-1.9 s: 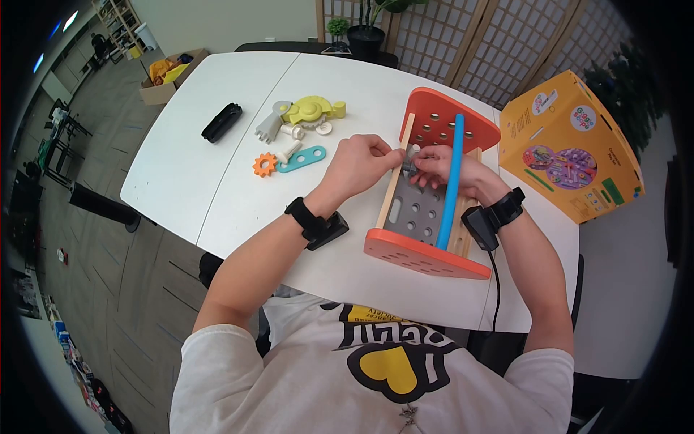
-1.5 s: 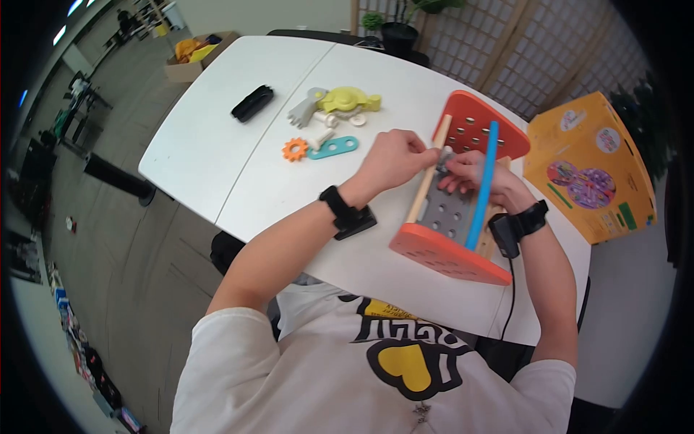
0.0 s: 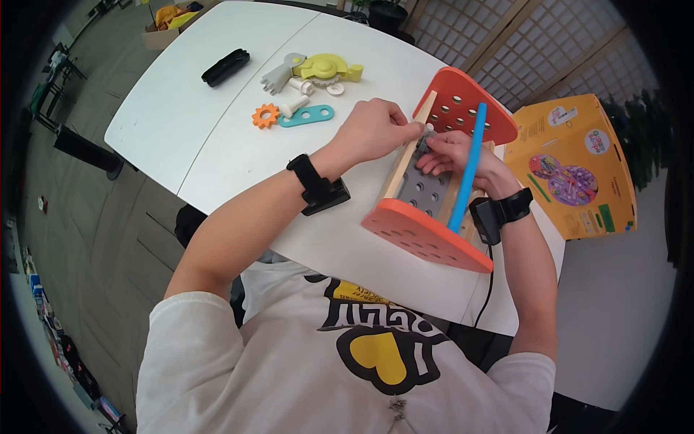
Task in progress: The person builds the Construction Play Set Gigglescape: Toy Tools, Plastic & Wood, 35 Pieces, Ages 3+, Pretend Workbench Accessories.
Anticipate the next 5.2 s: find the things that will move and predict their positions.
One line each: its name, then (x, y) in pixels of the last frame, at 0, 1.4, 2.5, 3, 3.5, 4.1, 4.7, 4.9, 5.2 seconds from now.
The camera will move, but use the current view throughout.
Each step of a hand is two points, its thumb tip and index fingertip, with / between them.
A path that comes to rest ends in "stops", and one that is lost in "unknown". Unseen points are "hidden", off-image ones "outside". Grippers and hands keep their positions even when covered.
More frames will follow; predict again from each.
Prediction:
left hand: (420, 129)/(398, 132) (420, 130)/(397, 132) (419, 130)/(400, 132) (418, 129)/(400, 131) (416, 129)/(399, 131) (417, 129)/(398, 131) (417, 129)/(400, 132) (412, 137)/(391, 138) (395, 194)/(396, 157)
right hand: (425, 140)/(420, 148) (422, 140)/(422, 148) (419, 140)/(421, 143) (420, 139)/(417, 141) (420, 136)/(418, 145) (417, 142)/(418, 148) (425, 145)/(423, 148) (467, 150)/(464, 138) (518, 111)/(513, 108)

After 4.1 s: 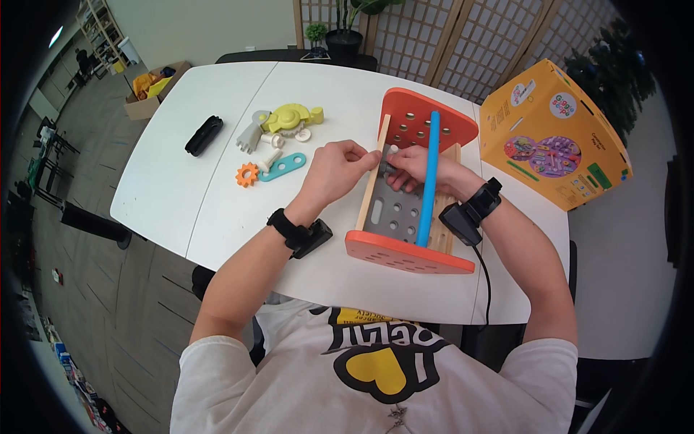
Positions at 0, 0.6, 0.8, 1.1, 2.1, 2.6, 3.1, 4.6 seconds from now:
toy toolbox workbench with red ends and blue handle: (412, 186) (412, 186) (412, 186) (412, 186) (384, 174) (392, 133) (405, 121) (406, 140)
gray toy bolt: (383, 164) (383, 161) (372, 163) (435, 168) stops
left hand: (376, 156)/(363, 162) (376, 156)/(364, 162) (371, 166)/(356, 170) (363, 222)/(360, 188) (299, 155)/(301, 178) (295, 101)/(317, 115) (303, 87)/(322, 81) (263, 167)/(259, 157)
right hand: (383, 167)/(387, 171) (390, 168)/(392, 169) (428, 161)/(426, 150) (469, 107)/(466, 105) (468, 136)/(450, 150) (497, 103)/(458, 116) (495, 147)/(477, 104) (294, 218)/(293, 199)

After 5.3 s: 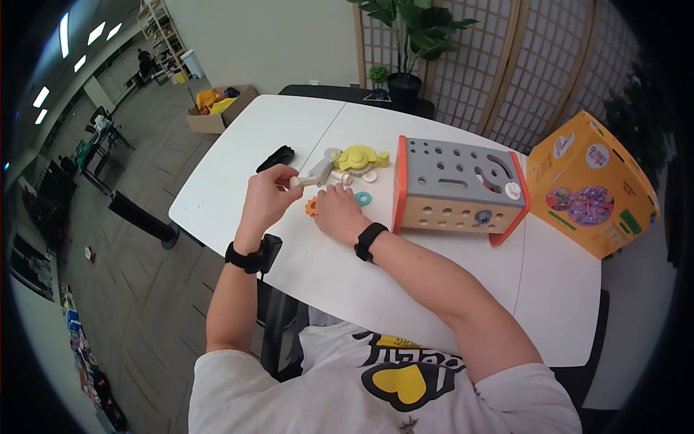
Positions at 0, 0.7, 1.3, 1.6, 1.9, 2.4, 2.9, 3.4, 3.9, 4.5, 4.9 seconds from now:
toy toolbox workbench with red ends and blue handle: (460, 189) (460, 189) (460, 189) (460, 189) (460, 189) (462, 190) (463, 190) (465, 191) (454, 190) (449, 192) (446, 192)
yellow and gray toy saw: (351, 159) (351, 159) (351, 159) (351, 159) (351, 159) (351, 159) (351, 159) (351, 159) (352, 159) (360, 105) (389, 104)
orange gear: (312, 207) (327, 177) (402, 212) (446, 236) (467, 236) (470, 224) (475, 222) (470, 215) stops
white toy bolt: (303, 181) (317, 181) (394, 215) (437, 235) (456, 236) (458, 228) (459, 225) (456, 225) stops
left hand: (300, 187)/(296, 175) (320, 188)/(308, 169) (391, 233)/(374, 208) (424, 253)/(423, 219) (441, 250)/(460, 192) (449, 241)/(463, 190) (452, 231)/(464, 192) (447, 218)/(455, 191) (326, 163)/(331, 146) (340, 122)/(334, 99) (387, 119)/(382, 85)
right hand: (318, 213)/(326, 201) (341, 194)/(337, 165) (387, 231)/(397, 202) (429, 250)/(435, 230) (448, 248)/(454, 231) (456, 236)/(454, 218) (461, 232)/(453, 212) (501, 200)/(500, 189) (497, 190)/(493, 174) (492, 189)/(488, 177) (490, 190)/(487, 176)

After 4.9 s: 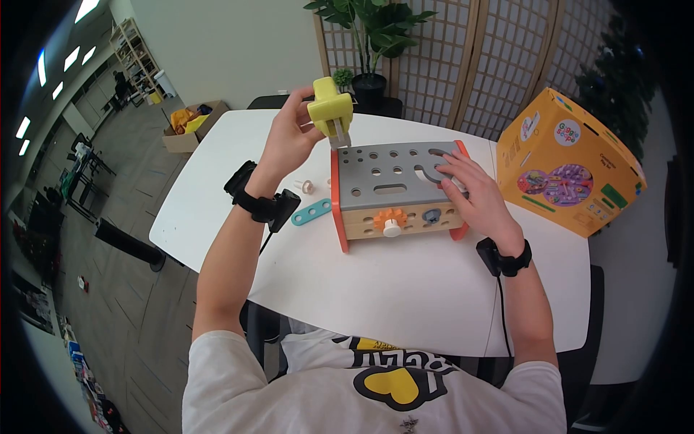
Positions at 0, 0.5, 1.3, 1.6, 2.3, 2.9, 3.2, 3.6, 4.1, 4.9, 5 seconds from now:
toy toolbox workbench with red ends and blue handle: (400, 191) (400, 191) (402, 191) (411, 192) (418, 189) (419, 189) (420, 188) (428, 190) (419, 188) (413, 196) (412, 196)
yellow and gray toy saw: (330, 111) (349, 134) (361, 139) (356, 132) stops
white toy bolt: (305, 187) (305, 187) (305, 187) (305, 187) (306, 188) (351, 195) (359, 188) stops
left hand: (330, 126)/(322, 92) (342, 141)/(343, 107) (344, 154)/(344, 112) (325, 157)/(329, 140) (308, 191)/(311, 184) (343, 207)/(353, 193) (357, 196)/(355, 180) (383, 252)/(365, 177) (362, 207)/(343, 168) (330, 171)/(349, 187) (327, 170)/(341, 183)
right hand: (446, 183)/(443, 170) (447, 182)/(443, 170) (456, 175)/(446, 169) (468, 161)/(462, 144) (475, 152)/(471, 136) (475, 151)/(472, 137) (475, 156)/(476, 135) (491, 180)/(479, 168) (484, 161)/(471, 169) (477, 162)/(463, 170) (478, 161)/(467, 170)

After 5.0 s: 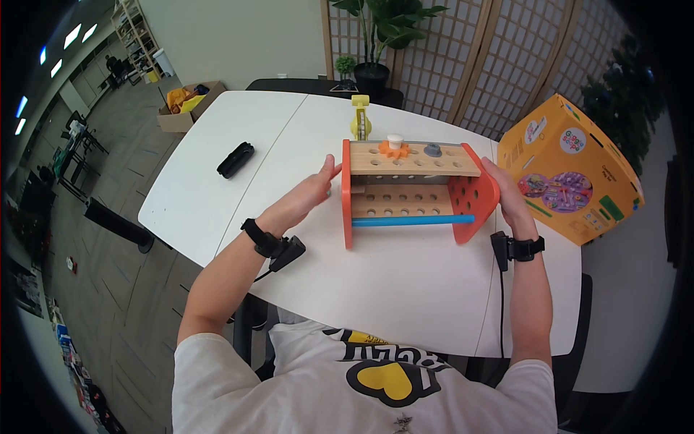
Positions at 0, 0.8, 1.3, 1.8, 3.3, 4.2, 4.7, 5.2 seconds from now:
white toy bolt: (362, 171) (362, 171) (362, 171) (362, 171) (343, 191) stops
white toy nut: hidden (331, 145) (378, 172) (375, 201) (365, 189) stops
left hand: (328, 156)/(340, 171) (334, 157)/(337, 140) (371, 190)/(376, 156) (328, 170)/(328, 169) (337, 192)/(334, 190) stops
right hand: (483, 159)/(470, 167) (411, 192)/(407, 175) (385, 173)/(378, 157) (380, 204)/(380, 196) (372, 194)/(369, 186) stops

